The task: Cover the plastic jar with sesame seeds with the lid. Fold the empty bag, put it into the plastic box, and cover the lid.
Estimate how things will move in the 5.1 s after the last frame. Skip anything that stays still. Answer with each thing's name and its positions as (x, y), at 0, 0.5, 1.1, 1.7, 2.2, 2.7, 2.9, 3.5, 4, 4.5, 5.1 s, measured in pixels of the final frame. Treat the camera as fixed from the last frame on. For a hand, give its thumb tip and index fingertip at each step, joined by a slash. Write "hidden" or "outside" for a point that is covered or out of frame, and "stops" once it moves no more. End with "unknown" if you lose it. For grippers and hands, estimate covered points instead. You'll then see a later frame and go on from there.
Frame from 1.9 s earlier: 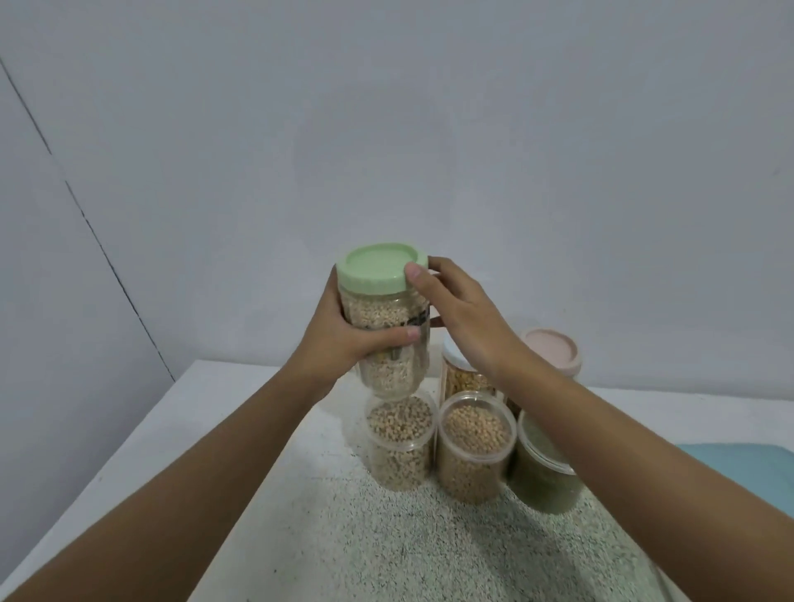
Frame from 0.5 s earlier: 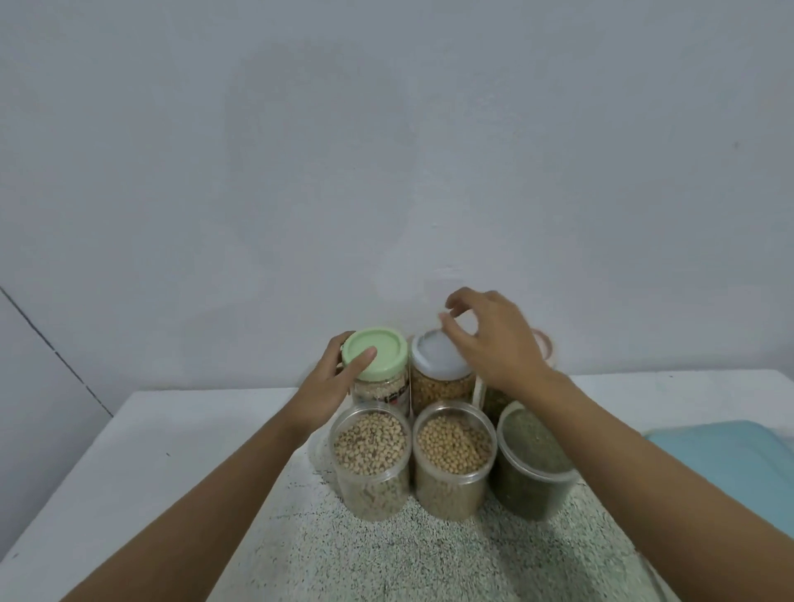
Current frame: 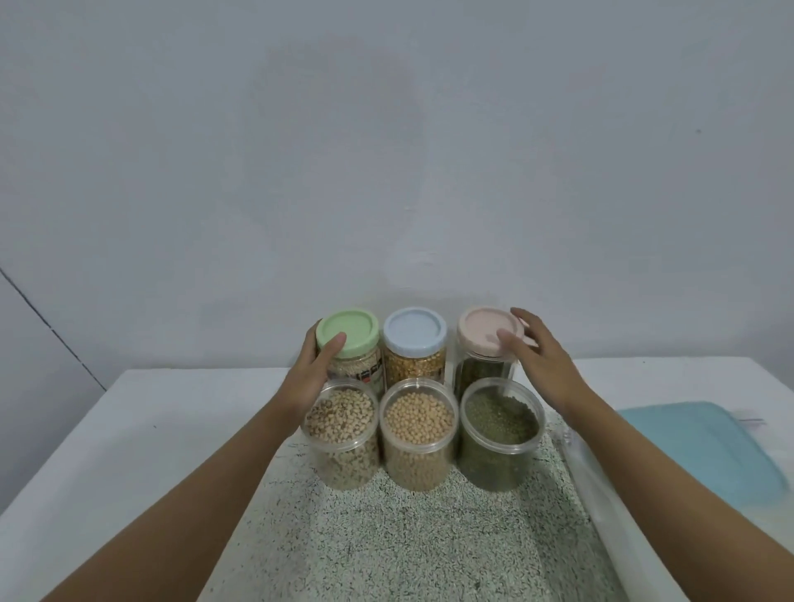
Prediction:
blue rectangular box lid: (697, 449) (697, 449) (697, 449) (697, 449) (697, 449) (703, 472) (711, 487) (755, 540) (747, 539) (786, 541) outside
translucent plastic box: hidden hidden hidden (713, 500) (713, 500) (727, 506) (729, 515) (766, 568) (751, 562) (733, 560) (727, 538)
left hand: (342, 332)/(338, 318) (348, 338)/(344, 323) (328, 343)/(320, 331) (494, 453)/(493, 449) (622, 481)/(616, 472) (616, 511)/(623, 490) (646, 521)/(635, 482) outside/(675, 489) outside/(654, 516) outside/(636, 486) outside/(631, 484)
right hand: (500, 328)/(508, 307) (500, 329)/(505, 319) (523, 344)/(516, 331) (568, 413)/(566, 422) (660, 462)/(647, 441) (678, 450)/(650, 426) (671, 451)/(660, 439) (673, 474)/(662, 474) (650, 498)/(624, 480) (678, 480)/(668, 469) outside

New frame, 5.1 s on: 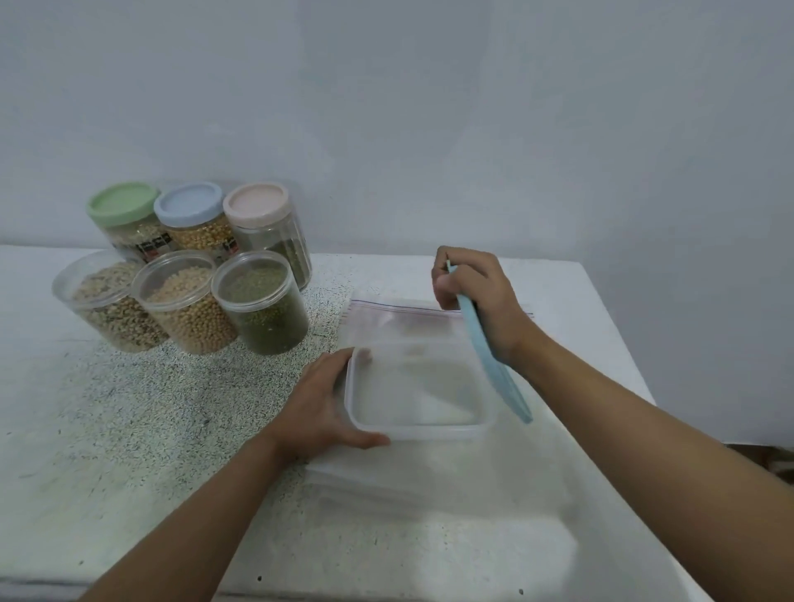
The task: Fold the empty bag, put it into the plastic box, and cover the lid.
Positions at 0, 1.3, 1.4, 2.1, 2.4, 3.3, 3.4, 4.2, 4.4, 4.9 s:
blue rectangular box lid: (489, 350) (238, 384) (229, 393) (219, 416) stops
translucent plastic box: (419, 392) (414, 399) (414, 399) (414, 399) (414, 399) (271, 380) (240, 386) (211, 404) stops
left hand: (387, 442)/(368, 351) (198, 353)/(192, 343) (191, 366)/(186, 353) (247, 350)/(243, 359) (361, 344)/(353, 343) (210, 336)/(223, 335) (181, 342)/(191, 338) (169, 376)/(163, 364) (168, 365)/(152, 352) (266, 345)/(263, 353)
right hand: (432, 283)/(452, 296) (298, 341)/(268, 327) (288, 352)/(258, 338) (286, 338)/(292, 345) (409, 348)/(421, 324) (335, 332)/(336, 342) (309, 341)/(309, 347) (285, 367)/(280, 362) (282, 355)/(283, 348) (341, 341)/(333, 346)

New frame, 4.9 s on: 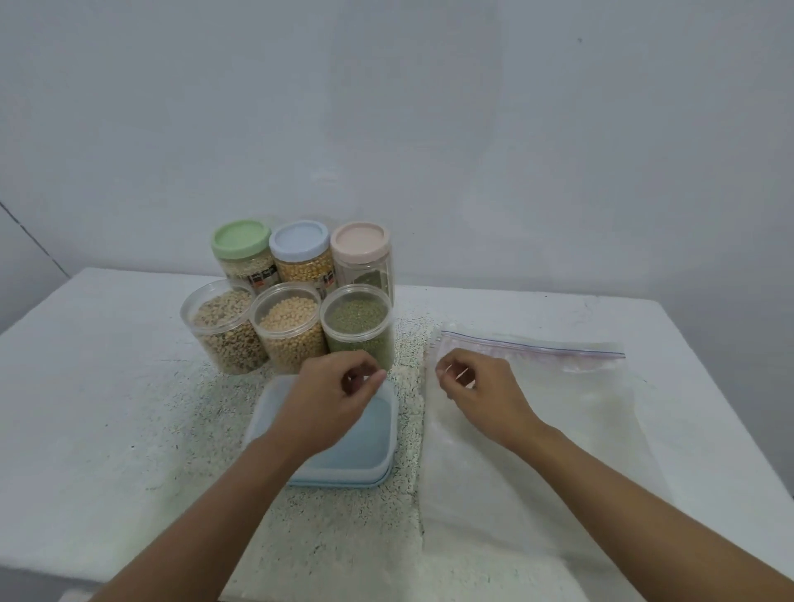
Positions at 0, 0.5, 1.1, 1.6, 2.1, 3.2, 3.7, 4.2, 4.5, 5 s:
clear zip bag: (540, 441) (540, 441) (538, 445) (541, 453) (552, 446) (537, 412) stops
left hand: (382, 375)/(379, 382) (483, 340)/(476, 311) (456, 346)/(454, 349) (479, 354)/(465, 346) (484, 338)/(473, 340) (512, 392)/(495, 368) (521, 438)/(504, 383) (514, 435)/(498, 378) (502, 417)/(472, 366) (498, 344)/(497, 315)
right hand: (443, 373)/(436, 378) (559, 375)/(552, 343) (546, 357)/(539, 343) (544, 369)/(545, 357) (560, 359)/(559, 348) (546, 408)/(542, 375) (548, 418)/(546, 379) (535, 433)/(537, 396) (544, 459)/(561, 393) (549, 447)/(555, 405)

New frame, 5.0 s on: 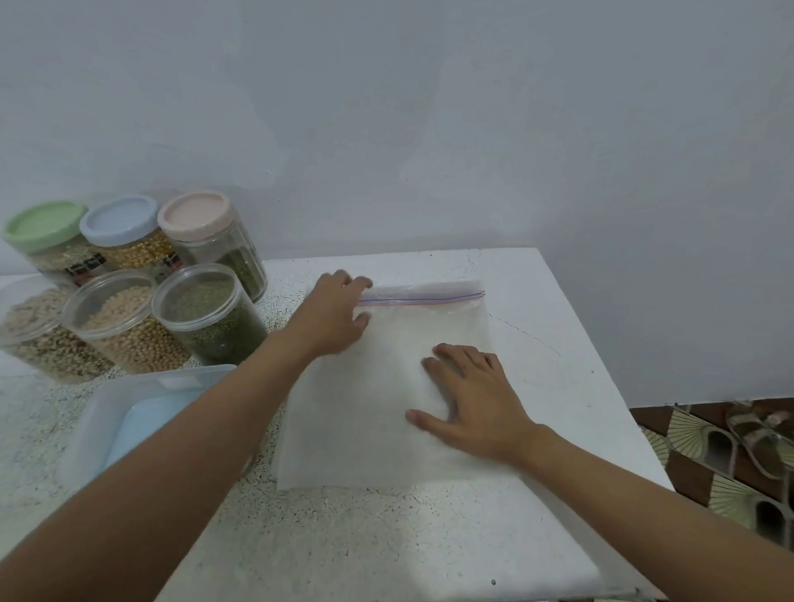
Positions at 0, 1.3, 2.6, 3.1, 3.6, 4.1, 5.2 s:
clear zip bag: (391, 381) (398, 374) (392, 389) (394, 403) (398, 384) (395, 389) (394, 391)
left hand: (368, 312)/(368, 282) (390, 291)/(376, 291) (357, 414)/(378, 410) (389, 457)/(400, 428) (381, 389)/(375, 354) (373, 398)/(382, 350) (365, 375)/(344, 333)
right hand: (411, 409)/(426, 365) (472, 370)/(473, 342) (503, 350)/(473, 335) (464, 356)/(469, 341) (467, 346)/(468, 332) (476, 353)/(463, 324) (427, 401)/(449, 332)

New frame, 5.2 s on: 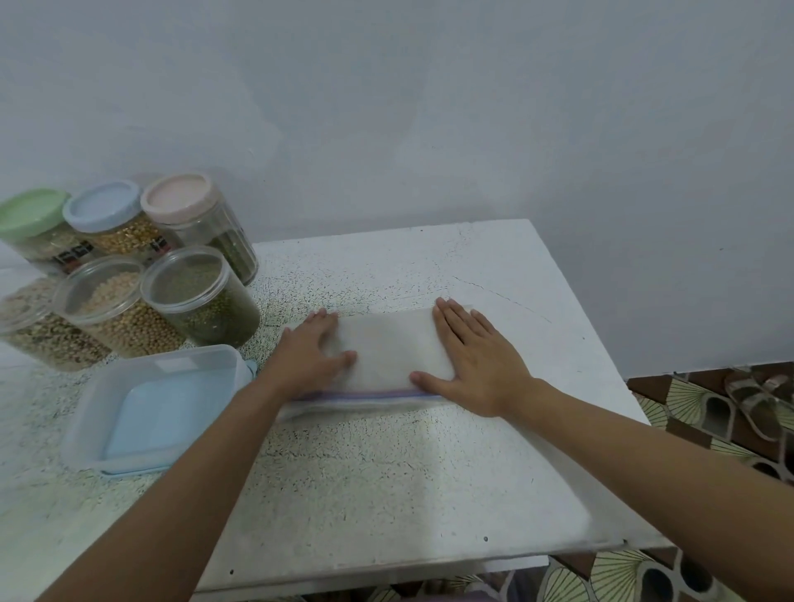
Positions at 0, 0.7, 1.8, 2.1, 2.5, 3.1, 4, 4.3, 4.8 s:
clear zip bag: (385, 361) (365, 371) (361, 297) (359, 196) (388, 308) (395, 336) (394, 323) (395, 311) (396, 307)
left hand: (357, 348)/(335, 309) (394, 338)/(369, 323) (332, 268)/(340, 240) (324, 187)/(321, 166) (335, 340)/(356, 321) (347, 413)/(374, 364) (346, 389)/(363, 385) (343, 348)/(356, 364) (350, 334)/(354, 345)
right hand: (418, 371)/(439, 303) (413, 381)/(427, 307) (390, 274)/(386, 263) (392, 204)/(397, 197) (435, 310)/(408, 302) (453, 381)/(416, 362) (432, 382)/(427, 375) (425, 343)/(436, 363) (420, 337)/(454, 358)

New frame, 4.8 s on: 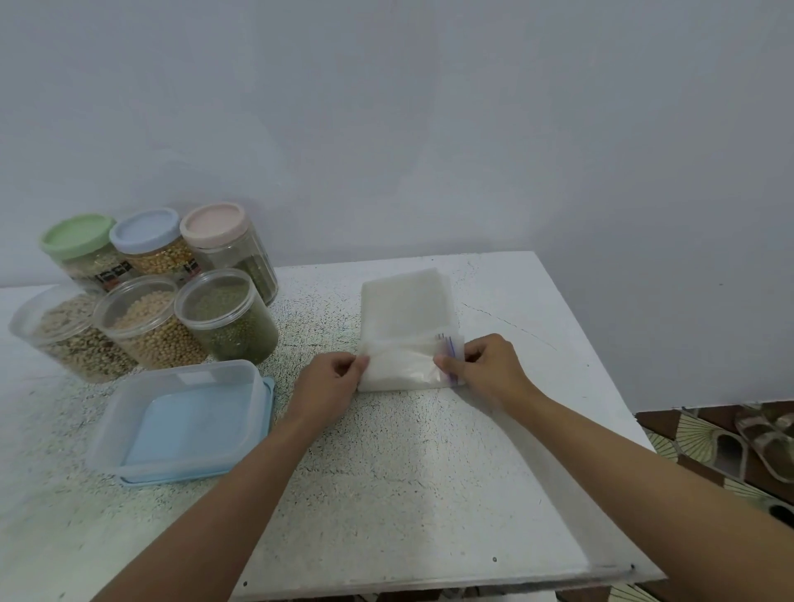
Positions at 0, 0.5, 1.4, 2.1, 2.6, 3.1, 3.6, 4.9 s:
clear zip bag: (409, 331) (407, 332) (407, 332) (410, 328) (411, 322) (408, 315) (407, 315) (413, 337)
left hand: (365, 356)/(368, 366) (369, 342)/(373, 361) (374, 363)/(389, 350) (377, 362)/(385, 342) (383, 364)/(386, 344) (373, 338)/(370, 337) (372, 332)/(365, 341) (381, 350)/(378, 334)
right hand: (431, 360)/(463, 382) (436, 350)/(456, 370) (439, 351)/(426, 342) (444, 377)/(438, 334) (452, 367)/(440, 343) (442, 332)/(446, 329) (437, 313)/(449, 321) (439, 375)/(442, 337)

